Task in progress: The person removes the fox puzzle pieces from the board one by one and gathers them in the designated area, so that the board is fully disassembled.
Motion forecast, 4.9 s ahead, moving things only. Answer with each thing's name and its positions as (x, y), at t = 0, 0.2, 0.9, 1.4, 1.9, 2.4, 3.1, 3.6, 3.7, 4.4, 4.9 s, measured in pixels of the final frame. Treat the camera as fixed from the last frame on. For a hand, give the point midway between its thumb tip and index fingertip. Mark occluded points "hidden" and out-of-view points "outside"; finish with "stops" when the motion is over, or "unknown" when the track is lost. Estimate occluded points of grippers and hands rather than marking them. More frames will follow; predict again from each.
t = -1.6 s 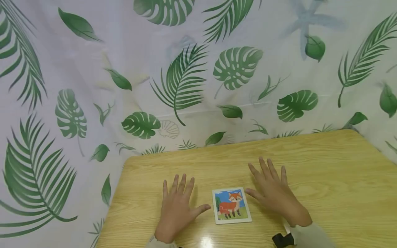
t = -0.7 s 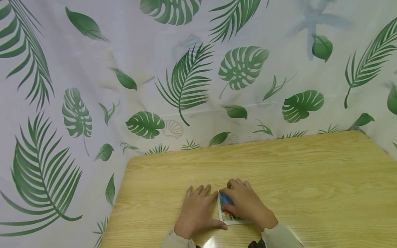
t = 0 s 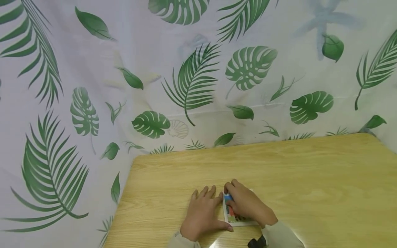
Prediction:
blue and green corner puzzle piece: (228, 198) (228, 198) (228, 198) (228, 199) (228, 197) (234, 195) (263, 189) (265, 188) (266, 188) hidden hidden
right hand: (229, 191) (230, 192) (229, 193) (228, 192) (228, 190) (234, 185) (260, 181) (263, 181) (263, 181) (256, 177) (240, 184)

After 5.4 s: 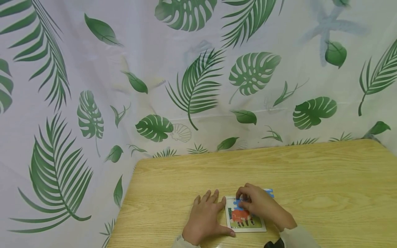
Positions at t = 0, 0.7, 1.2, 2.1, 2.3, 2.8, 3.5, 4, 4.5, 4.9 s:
blue sky edge puzzle piece: (239, 204) (239, 204) (239, 202) (239, 202) (238, 202) (239, 201) (240, 201) (242, 200) (242, 199) (259, 187)
right hand: (240, 195) (239, 198) (239, 197) (238, 198) (237, 198) (237, 196) (237, 196) (241, 194) (242, 191) (256, 181)

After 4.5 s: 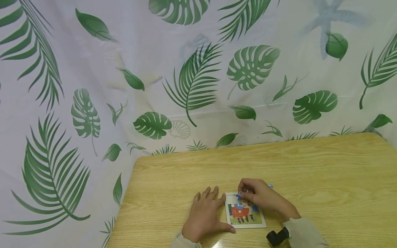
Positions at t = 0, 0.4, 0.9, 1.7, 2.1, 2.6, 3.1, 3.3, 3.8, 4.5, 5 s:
blue sky edge puzzle piece: (241, 196) (258, 184) (279, 181) (284, 186) (282, 187) (284, 186) stops
right hand: (242, 188) (256, 177) (278, 174) (283, 178) (277, 177) (271, 176) (249, 187) (249, 188) (248, 190) (248, 192) (247, 194)

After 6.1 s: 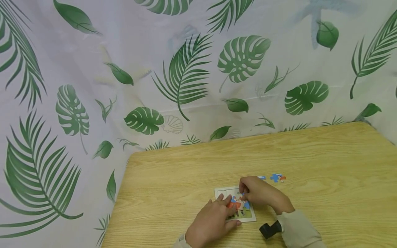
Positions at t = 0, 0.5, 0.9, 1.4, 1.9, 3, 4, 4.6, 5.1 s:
fox head corner puzzle piece: (243, 194) (243, 192) (242, 192) (244, 184) (275, 175) (289, 175) stops
left hand: (243, 208) (242, 209) (242, 209) (243, 210) (243, 206) (242, 200) (230, 201) (227, 201) (223, 202)
right hand: (242, 190) (245, 185) (244, 188) (246, 179) (273, 168) (286, 167) (234, 201) (229, 199) (225, 197)

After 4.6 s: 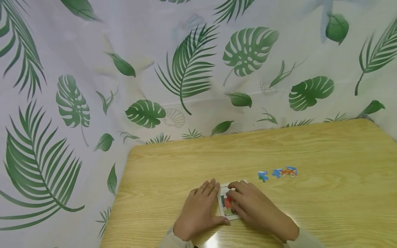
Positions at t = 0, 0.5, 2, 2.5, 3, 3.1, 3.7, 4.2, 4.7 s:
green and red edge puzzle piece: (226, 202) (226, 200) (226, 198) (223, 198) (247, 190) (253, 189) (271, 187) (268, 187) (269, 185)
right hand: (231, 194) (227, 192) (225, 193) (221, 192) (242, 185) (247, 184) (264, 184) (262, 183) (261, 182)

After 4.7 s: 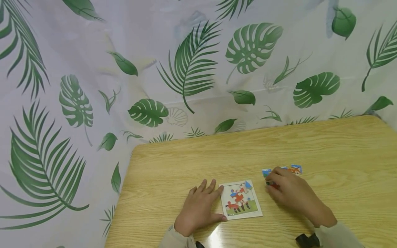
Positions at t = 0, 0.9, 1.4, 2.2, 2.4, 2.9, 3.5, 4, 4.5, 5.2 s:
red and blue center puzzle piece: (237, 196) (237, 196) (236, 196) (237, 195) (238, 192) (259, 186) (274, 181) (288, 185) (288, 185) hidden
right hand: (266, 181) (236, 188) (235, 189) (236, 185) (238, 180) (259, 178) (275, 174) (287, 175) (286, 177) (268, 174)

